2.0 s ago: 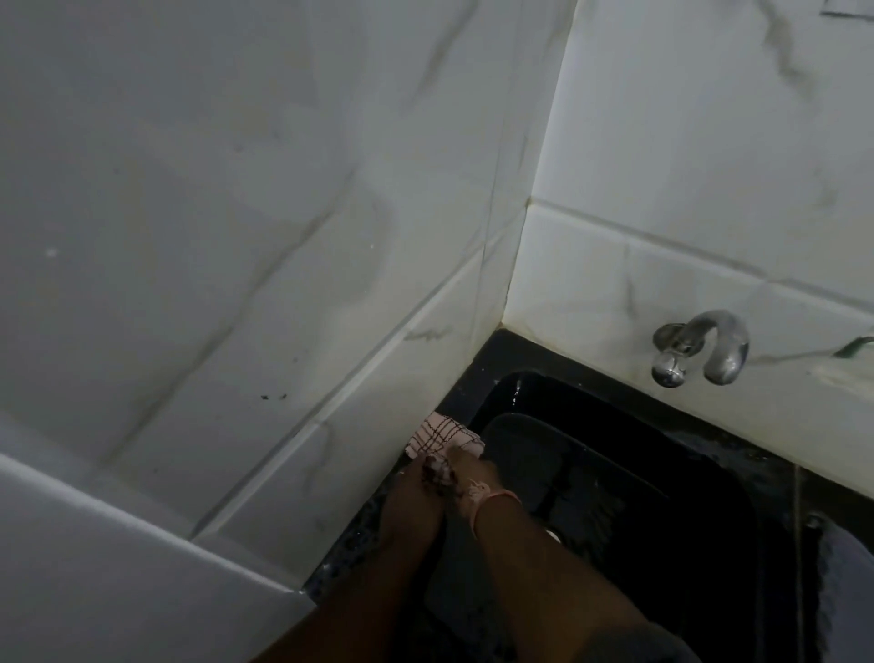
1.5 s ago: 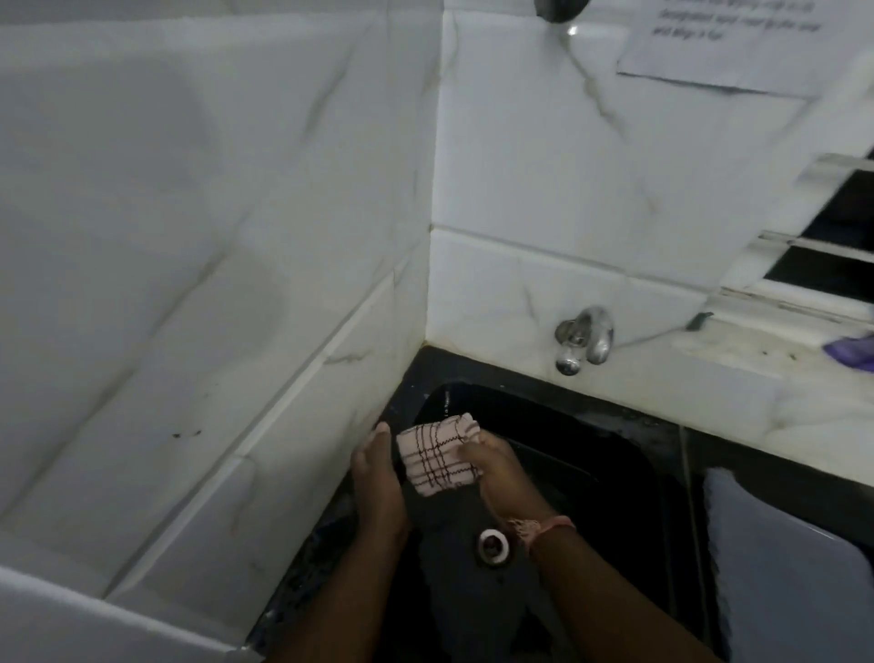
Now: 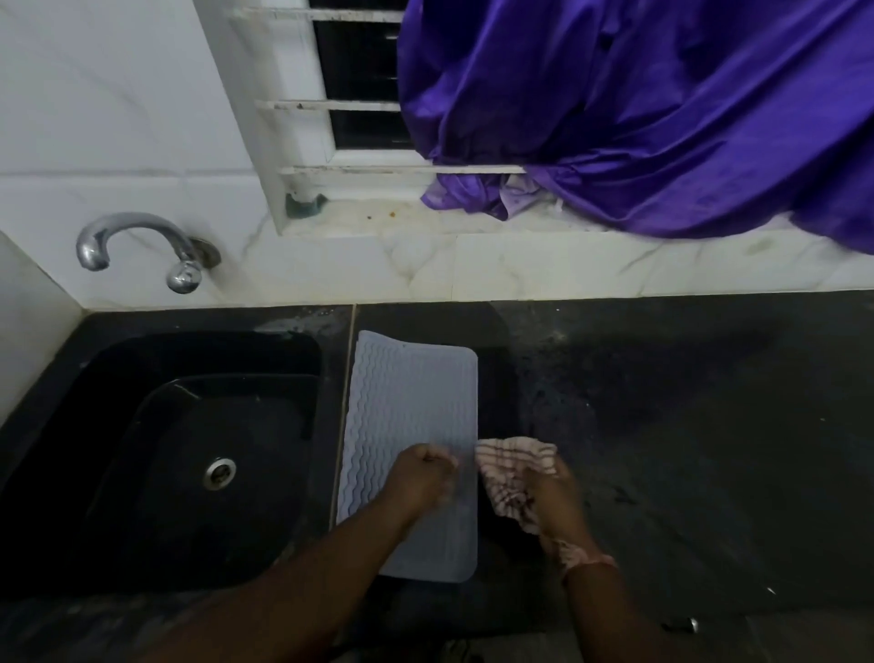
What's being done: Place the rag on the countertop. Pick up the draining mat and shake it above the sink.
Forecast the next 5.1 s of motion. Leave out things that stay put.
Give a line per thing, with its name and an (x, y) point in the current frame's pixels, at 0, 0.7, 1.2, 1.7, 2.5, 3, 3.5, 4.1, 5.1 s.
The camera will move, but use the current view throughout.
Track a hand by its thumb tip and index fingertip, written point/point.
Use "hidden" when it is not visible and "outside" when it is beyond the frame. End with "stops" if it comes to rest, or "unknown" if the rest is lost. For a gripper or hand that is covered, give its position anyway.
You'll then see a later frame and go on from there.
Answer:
checkered rag: (513, 474) (535, 477) (535, 477) (535, 477) (535, 477) (535, 477) (535, 477) (535, 477) (514, 459)
gray ribbed draining mat: (412, 444) (412, 456) (419, 448) (391, 456) (353, 453) (335, 417) (317, 400) (368, 411) (411, 448)
left hand: (448, 465)/(452, 467) (336, 452)/(345, 447) (392, 435)/(385, 458) (318, 445)/(295, 431) (295, 481)/(299, 476) (294, 484)/(305, 478) (277, 449)/(296, 453) (285, 458)/(291, 448) (318, 531)/(318, 497)
right hand: (517, 475)/(503, 456) (451, 471)/(455, 448) (452, 457)/(459, 443) (455, 456)/(477, 427) (358, 367)/(350, 359) (287, 317)/(283, 315) (259, 301)/(251, 295) (370, 322)/(374, 313) (493, 474)/(524, 441)

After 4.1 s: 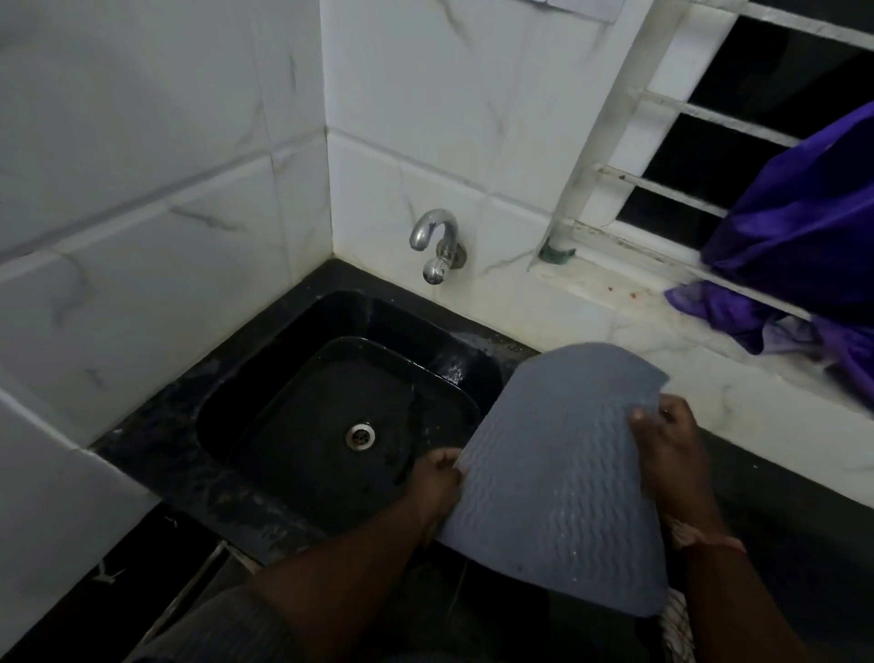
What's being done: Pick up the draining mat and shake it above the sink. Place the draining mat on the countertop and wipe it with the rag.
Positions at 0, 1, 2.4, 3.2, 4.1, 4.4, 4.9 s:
checkered rag: (676, 626) (689, 617) (498, 562) (525, 514) (483, 573) (495, 528) (477, 574)
gray ribbed draining mat: (563, 478) (579, 535) stops
left hand: (458, 471)/(465, 464) (465, 560)/(472, 525) (472, 561)/(473, 556) (471, 545)/(466, 571) (441, 585)/(457, 589) (439, 584)/(448, 591) (438, 576)/(446, 582)
right hand: (631, 408)/(636, 400) (654, 615)/(696, 599) (493, 591)/(477, 560) (530, 524)/(513, 501) (483, 584)/(468, 564) (496, 538)/(483, 522) (481, 580)/(469, 565)

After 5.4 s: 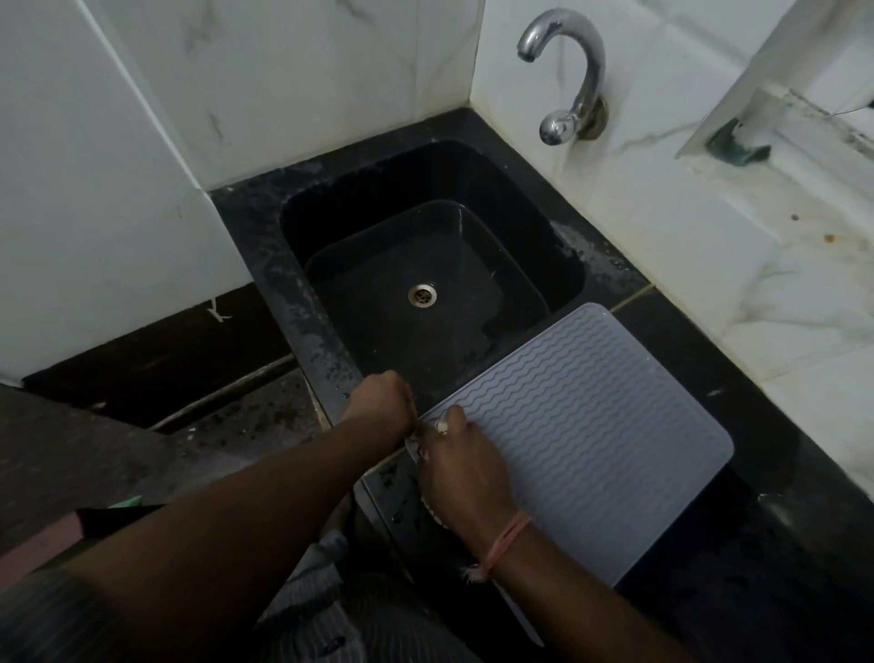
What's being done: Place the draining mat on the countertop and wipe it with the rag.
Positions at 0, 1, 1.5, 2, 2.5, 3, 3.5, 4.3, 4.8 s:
checkered rag: (429, 437) (506, 380) (451, 420) (470, 404) (540, 354) (542, 352) (522, 366) (535, 359) (567, 327)
left hand: (403, 407)/(408, 418) (407, 409)/(409, 417) (404, 410)/(407, 419) (444, 414)/(461, 394) (455, 413)/(460, 400) (482, 395)/(490, 377) (497, 385)/(507, 365) (497, 398)/(506, 374) (495, 380)/(500, 368)
right hand: (428, 452)/(427, 442) (514, 383)/(503, 367) (452, 431)/(444, 417) (471, 412)/(466, 395) (542, 360)/(544, 337) (543, 358)/(543, 336) (519, 376)/(519, 357) (538, 365)/(538, 343) (572, 325)/(570, 317)

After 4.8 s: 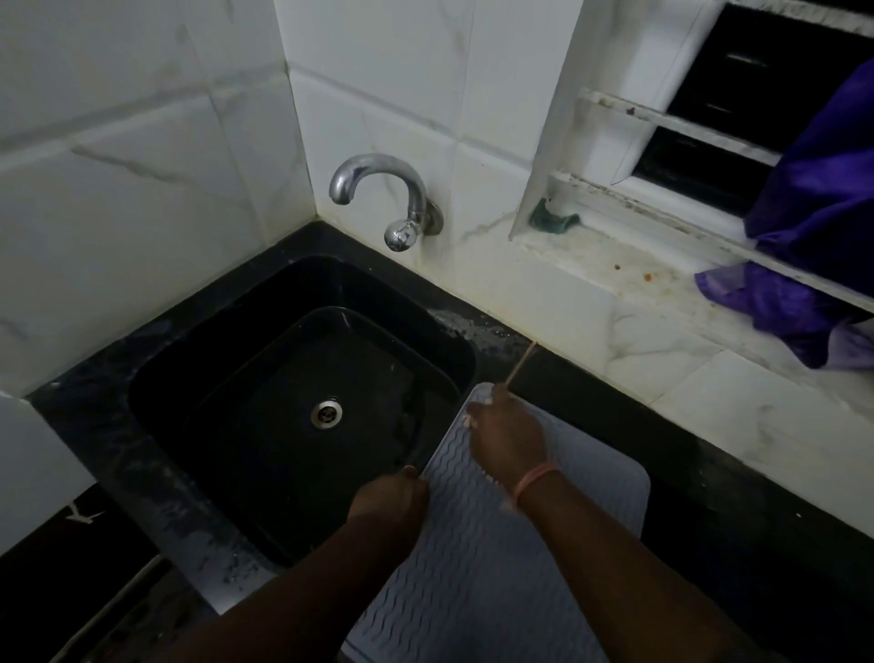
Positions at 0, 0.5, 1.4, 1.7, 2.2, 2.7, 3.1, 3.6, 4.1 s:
checkered rag: (471, 421) (466, 436) (458, 470) (475, 449) (439, 512) (421, 531) (435, 523) (375, 639) (398, 599)
left hand: (418, 507)/(421, 487) (419, 491)/(411, 496) (405, 493)/(408, 492) (407, 492)/(410, 484) (407, 497)/(410, 491) (406, 493)/(408, 489) (407, 489)/(408, 487) (401, 510)/(416, 487) (375, 567)/(406, 516)
right hand: (475, 419)/(472, 410) (468, 437)/(470, 420) (454, 466)/(462, 452) (473, 435)/(478, 423) (437, 505)/(442, 497) (416, 522)/(422, 517) (431, 515)/(437, 512) (372, 633)/(377, 627) (384, 598)/(392, 597)

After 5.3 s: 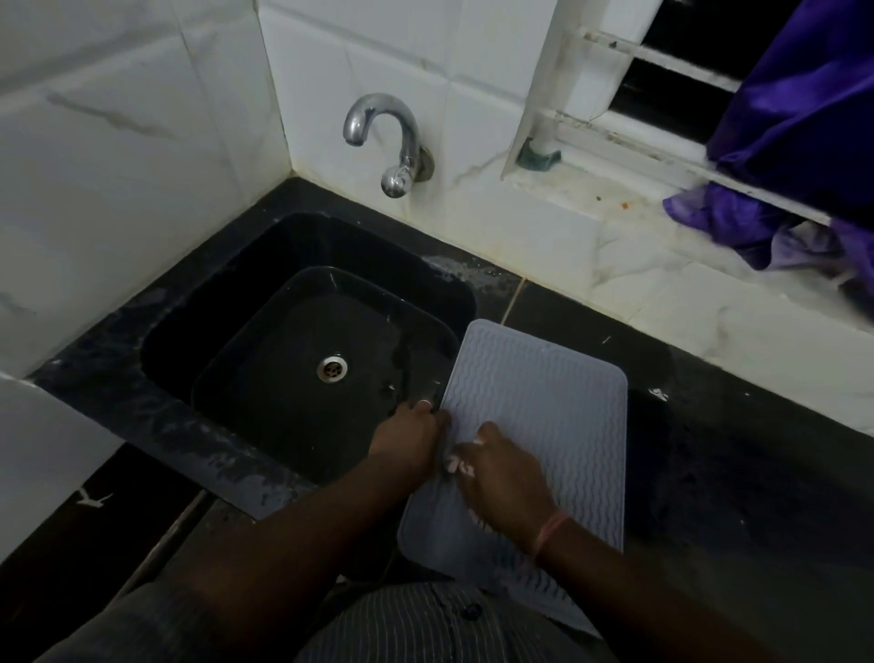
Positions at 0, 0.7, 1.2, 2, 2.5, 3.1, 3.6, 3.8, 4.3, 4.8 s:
checkered rag: (460, 468) (476, 395) (486, 367) (503, 322) (492, 359) (507, 324) (486, 392) (495, 366) (472, 469) (478, 450)
left hand: (433, 444)/(441, 420) (448, 427)/(451, 399) (457, 405)/(472, 367) (462, 391)/(482, 356) (471, 382)/(483, 354) (468, 379)/(481, 351) (464, 394)/(479, 358) (463, 396)/(484, 356) (464, 405)/(475, 363) (462, 421)/(466, 408)
right hand: (455, 461)/(456, 461) (469, 388)/(472, 391) (484, 362)/(483, 363) (501, 315)/(502, 318) (490, 354)/(488, 353) (507, 319)/(510, 321) (487, 385)/(486, 385) (498, 360)/(498, 362) (474, 464)/(473, 466) (480, 444)/(479, 446)

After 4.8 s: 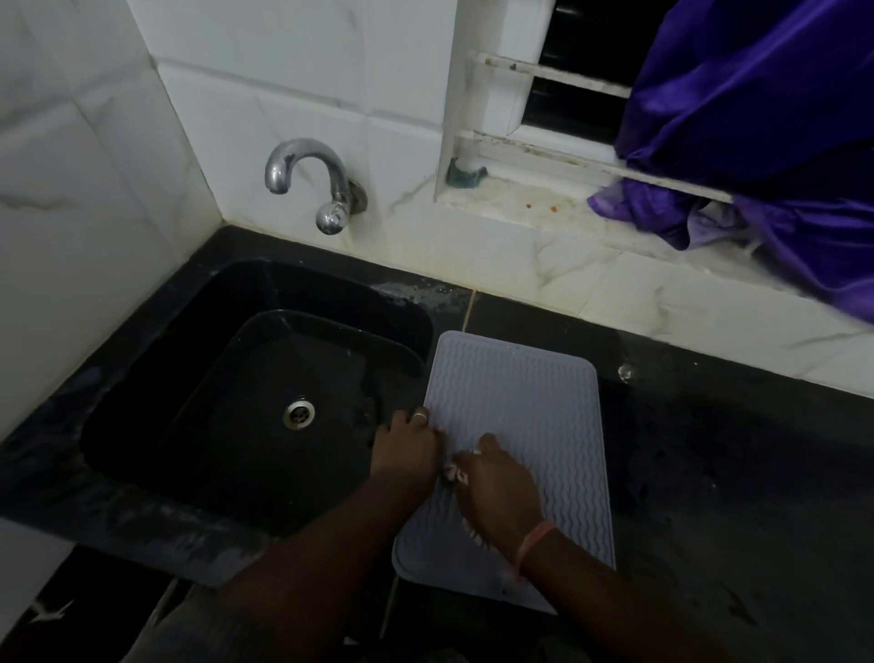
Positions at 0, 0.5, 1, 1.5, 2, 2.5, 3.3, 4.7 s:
checkered rag: (456, 476) (459, 451) (454, 536) (461, 523) (463, 472) (458, 565) (461, 570) (464, 552)
left hand: (435, 449)/(437, 435) (430, 476)/(438, 431) (427, 490)/(436, 435) (429, 493)/(435, 454) (423, 528)/(435, 454) (424, 530)/(435, 457) (428, 541)/(432, 456) (432, 536)/(436, 455)
right hand: (457, 470)/(457, 471) (461, 446)/(463, 444) (453, 529)/(452, 523) (457, 519)/(456, 515) (461, 470)/(461, 463) (449, 564)/(454, 562) (463, 559)/(468, 570) (457, 544)/(453, 534)

